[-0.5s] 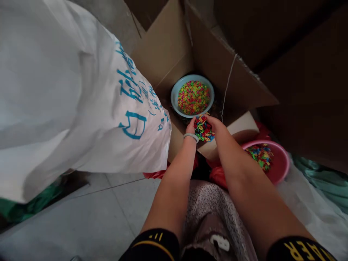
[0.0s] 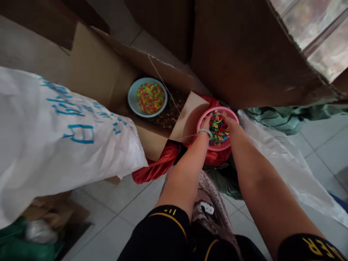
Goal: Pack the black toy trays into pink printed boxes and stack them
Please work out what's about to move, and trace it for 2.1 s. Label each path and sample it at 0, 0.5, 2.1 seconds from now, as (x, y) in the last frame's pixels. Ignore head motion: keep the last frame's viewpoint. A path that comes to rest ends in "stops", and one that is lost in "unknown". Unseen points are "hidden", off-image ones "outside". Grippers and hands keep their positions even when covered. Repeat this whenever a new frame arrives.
handful of colorful plastic pieces: (193, 125) (221, 126) hidden

